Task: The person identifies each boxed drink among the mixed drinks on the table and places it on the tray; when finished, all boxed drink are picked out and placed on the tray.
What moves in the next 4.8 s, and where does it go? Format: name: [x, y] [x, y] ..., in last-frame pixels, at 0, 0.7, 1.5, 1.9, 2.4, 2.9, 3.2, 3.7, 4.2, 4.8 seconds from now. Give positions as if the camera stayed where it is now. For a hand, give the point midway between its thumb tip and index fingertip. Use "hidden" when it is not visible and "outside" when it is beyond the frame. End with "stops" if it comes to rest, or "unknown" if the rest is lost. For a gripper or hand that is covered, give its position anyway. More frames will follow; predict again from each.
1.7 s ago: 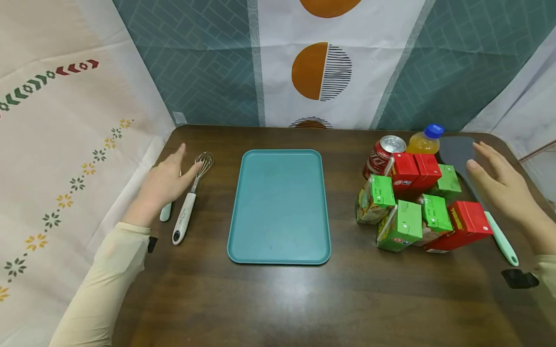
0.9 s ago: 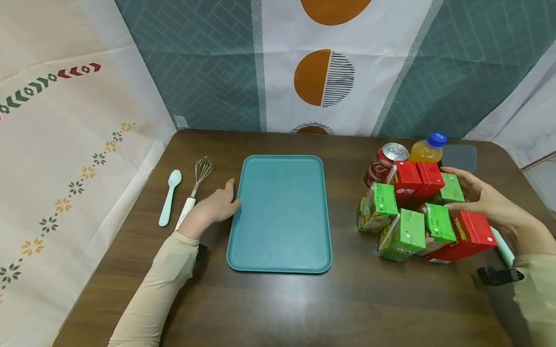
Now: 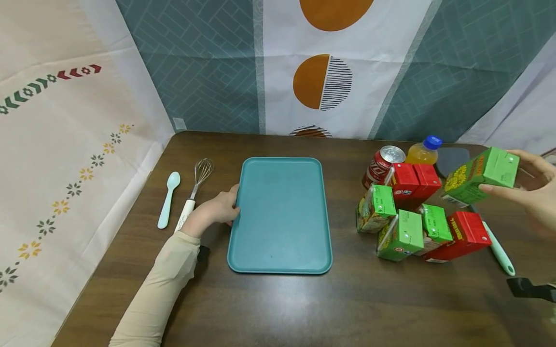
green drink carton with yellow lettering: [480, 176] [420, 153] [276, 172] [263, 165] [254, 160] stops
right hand: [491, 168] [429, 153] [272, 162] [258, 154] [248, 149] [260, 160] [281, 180] [362, 218] [446, 231] [462, 232]

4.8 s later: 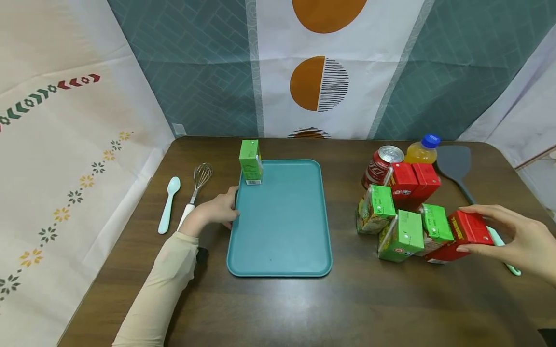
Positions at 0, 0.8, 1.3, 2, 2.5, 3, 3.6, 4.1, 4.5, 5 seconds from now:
red drink carton: [462, 236] [465, 239] [437, 234] [387, 225] [312, 205] [298, 177] [282, 162] [276, 157] stops

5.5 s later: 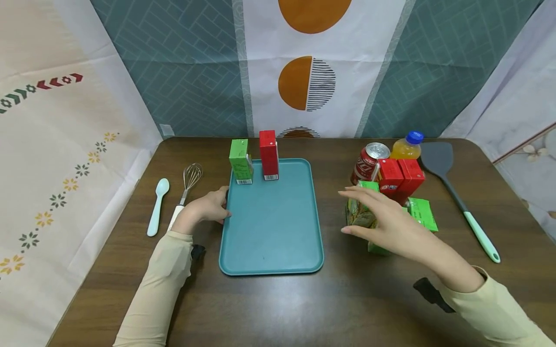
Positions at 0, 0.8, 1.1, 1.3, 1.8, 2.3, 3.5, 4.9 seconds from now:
green-topped juice carton with reddish fruit print: [421, 216] [420, 218] [421, 219] [421, 218] [437, 208] [438, 178] [294, 159] [296, 157]
right hand: [340, 211] [409, 215] [408, 217] [408, 217] [434, 206] [448, 176] [291, 149] [328, 145]

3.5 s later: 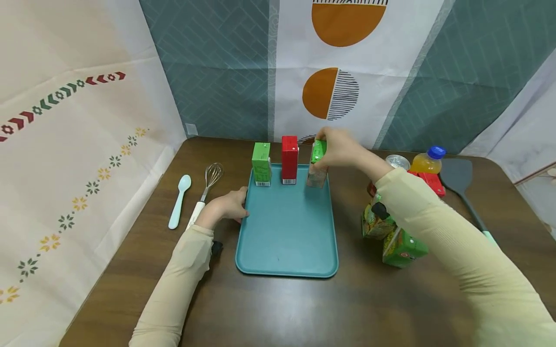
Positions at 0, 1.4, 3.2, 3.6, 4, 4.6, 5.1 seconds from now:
red drink carton: [432, 183] [432, 183] [434, 196] [446, 187] [460, 177] [339, 187] [284, 188]
right hand: [313, 154] [351, 153] [433, 191] unknown

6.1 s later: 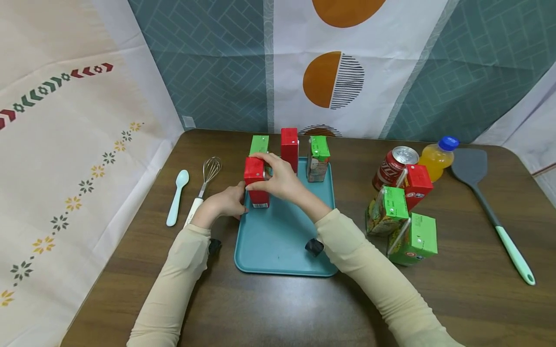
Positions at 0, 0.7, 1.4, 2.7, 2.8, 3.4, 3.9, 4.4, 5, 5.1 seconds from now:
light green drink carton: [414, 239] [414, 239] [414, 239] [418, 243] [419, 247] [382, 253] [326, 211] [299, 188] [290, 185] [288, 183]
right hand: [246, 170] [253, 166] [360, 201] [415, 243] [415, 247] [378, 253] [321, 209] [293, 182] [282, 176] [282, 175]

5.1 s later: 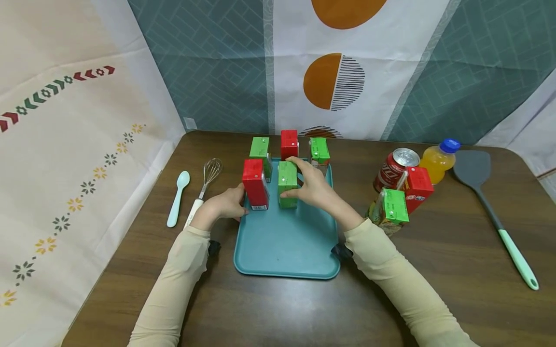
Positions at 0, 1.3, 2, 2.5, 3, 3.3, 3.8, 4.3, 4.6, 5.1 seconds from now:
green-topped juice carton with yellow fruit print: [389, 212] [389, 212] [389, 212] [391, 217] [384, 226] [383, 226] [384, 225] [366, 209] [342, 196] [323, 191]
right hand: [280, 177] [325, 188] [378, 203] [381, 211] [374, 221] [371, 220] [376, 220] [358, 201] [334, 187] [313, 182]

